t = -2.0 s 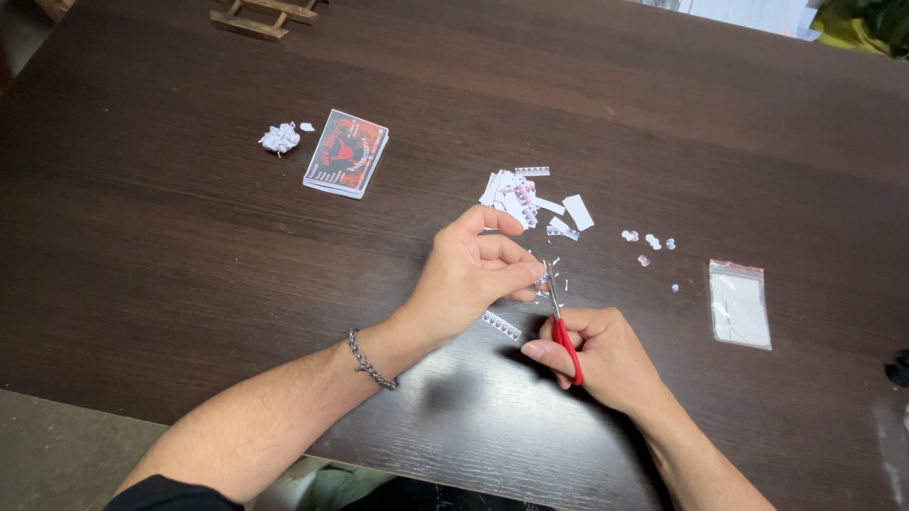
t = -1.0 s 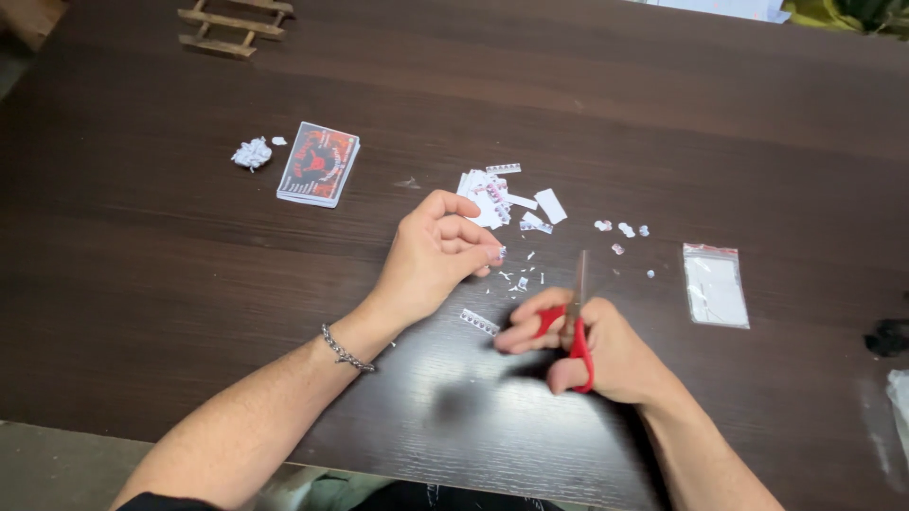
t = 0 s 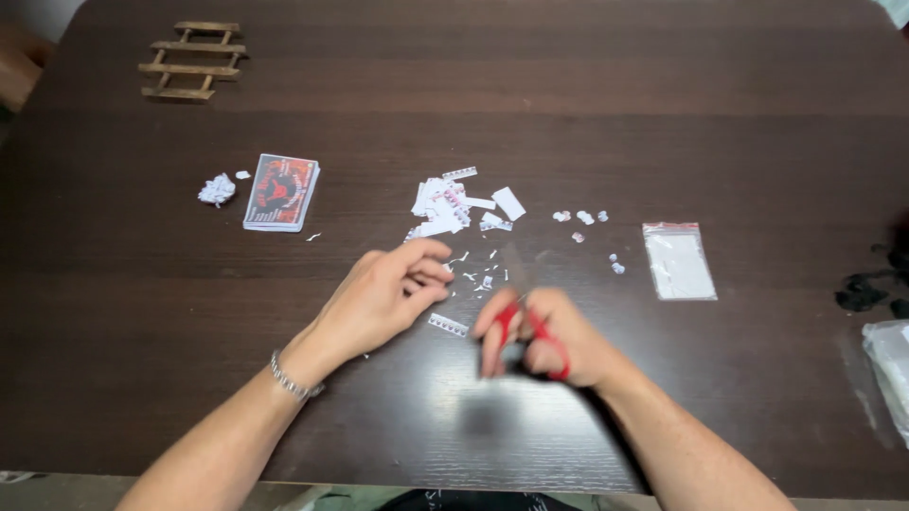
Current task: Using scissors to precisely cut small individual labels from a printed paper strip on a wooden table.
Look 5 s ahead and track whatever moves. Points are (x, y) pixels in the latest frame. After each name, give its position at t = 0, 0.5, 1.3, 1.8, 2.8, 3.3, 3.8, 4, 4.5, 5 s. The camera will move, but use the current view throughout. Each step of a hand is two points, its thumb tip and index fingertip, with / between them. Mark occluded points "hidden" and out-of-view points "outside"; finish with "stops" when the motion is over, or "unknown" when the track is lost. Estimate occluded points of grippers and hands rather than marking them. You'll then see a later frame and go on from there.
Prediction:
red-handled scissors: (524, 312) (548, 365) (549, 385) (584, 249) (533, 288) (510, 292) (491, 302) (490, 303) (495, 301) (584, 257)
tiny round paper label: (614, 257) (614, 257) hidden hidden (500, 285) (485, 258) stops
left hand: (444, 290)/(449, 259) (558, 282)/(609, 243) (585, 241)/(631, 227) (504, 229)/(493, 178) (487, 278)/(495, 243) (470, 262)/(452, 214) (474, 268)/(454, 228) (473, 270)/(455, 232) (474, 269)/(456, 232) (481, 264)/(484, 250)
right hand: (542, 361)/(479, 344) (511, 417)/(501, 340) (509, 436)/(507, 362) (542, 247)/(536, 235) (501, 300)/(509, 262) (473, 323)/(472, 306) (450, 328)/(456, 322) (449, 326)/(457, 325) (455, 325)/(466, 330) (565, 268)/(529, 270)

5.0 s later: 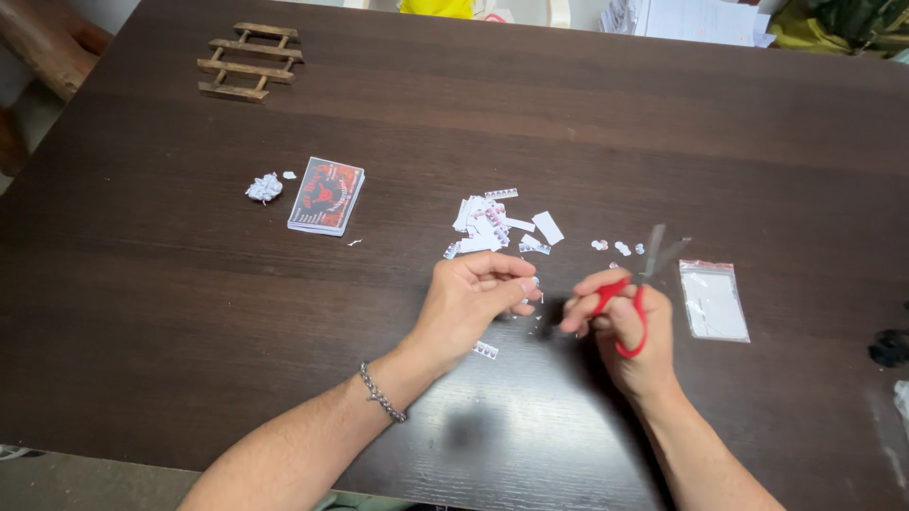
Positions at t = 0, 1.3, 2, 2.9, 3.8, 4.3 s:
red-handled scissors: (635, 288) (663, 278) (586, 291) (581, 298) (536, 331) (537, 334)
tiny round paper label: (535, 281) hidden (631, 282) stops
left hand: (532, 286)/(533, 272) (533, 304)/(565, 284) (534, 286)/(547, 271) (534, 294)/(536, 294) (522, 296)/(521, 308) (521, 299)/(521, 310)
right hand: (617, 298)/(575, 295) (629, 270)/(611, 268) (537, 308)/(545, 289) (535, 314)/(541, 294) (499, 351)/(514, 362) (501, 349)/(514, 363)

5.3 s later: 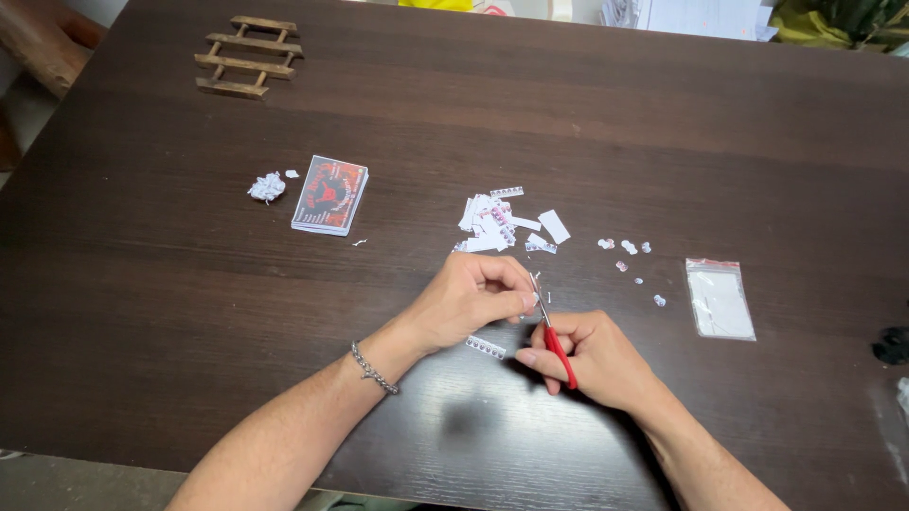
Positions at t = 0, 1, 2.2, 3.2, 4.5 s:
small printed paper label: (537, 297) (539, 281) (539, 284) (542, 278) (536, 288)
left hand: (530, 303)/(533, 302) (533, 289)/(533, 268) (532, 287)/(528, 261) (536, 289)/(540, 282) (531, 294)/(537, 290)
right hand: (520, 358)/(532, 365) (514, 357)/(523, 339) (518, 347)/(528, 354) (520, 344)/(534, 357) (524, 354)/(538, 359)

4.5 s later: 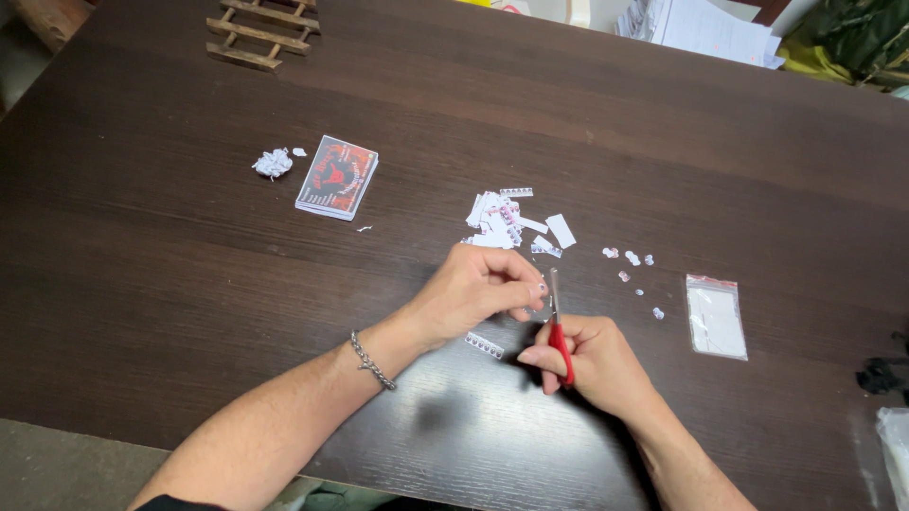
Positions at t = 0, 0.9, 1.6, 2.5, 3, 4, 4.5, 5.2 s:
red-handled scissors: (558, 331) (550, 326) (556, 326) (555, 326) (554, 327) (555, 328) (561, 360) (573, 324)
small printed paper label: (544, 290) (546, 278) (551, 290) (550, 289) (547, 282) (548, 284) (524, 270) (580, 281)
left hand: (539, 296)/(545, 292) (539, 289)/(541, 267) (544, 293)/(544, 270) (542, 293)/(542, 270) (540, 282)/(537, 268) (542, 285)/(539, 270) (523, 269)/(522, 251) (574, 285)/(559, 258)
right hand: (523, 355)/(536, 361) (513, 353)/(522, 339) (518, 349)/(523, 342) (520, 345)/(528, 351) (519, 349)/(546, 369) (519, 347)/(543, 368) (519, 393)/(535, 382) (541, 341)/(546, 339)

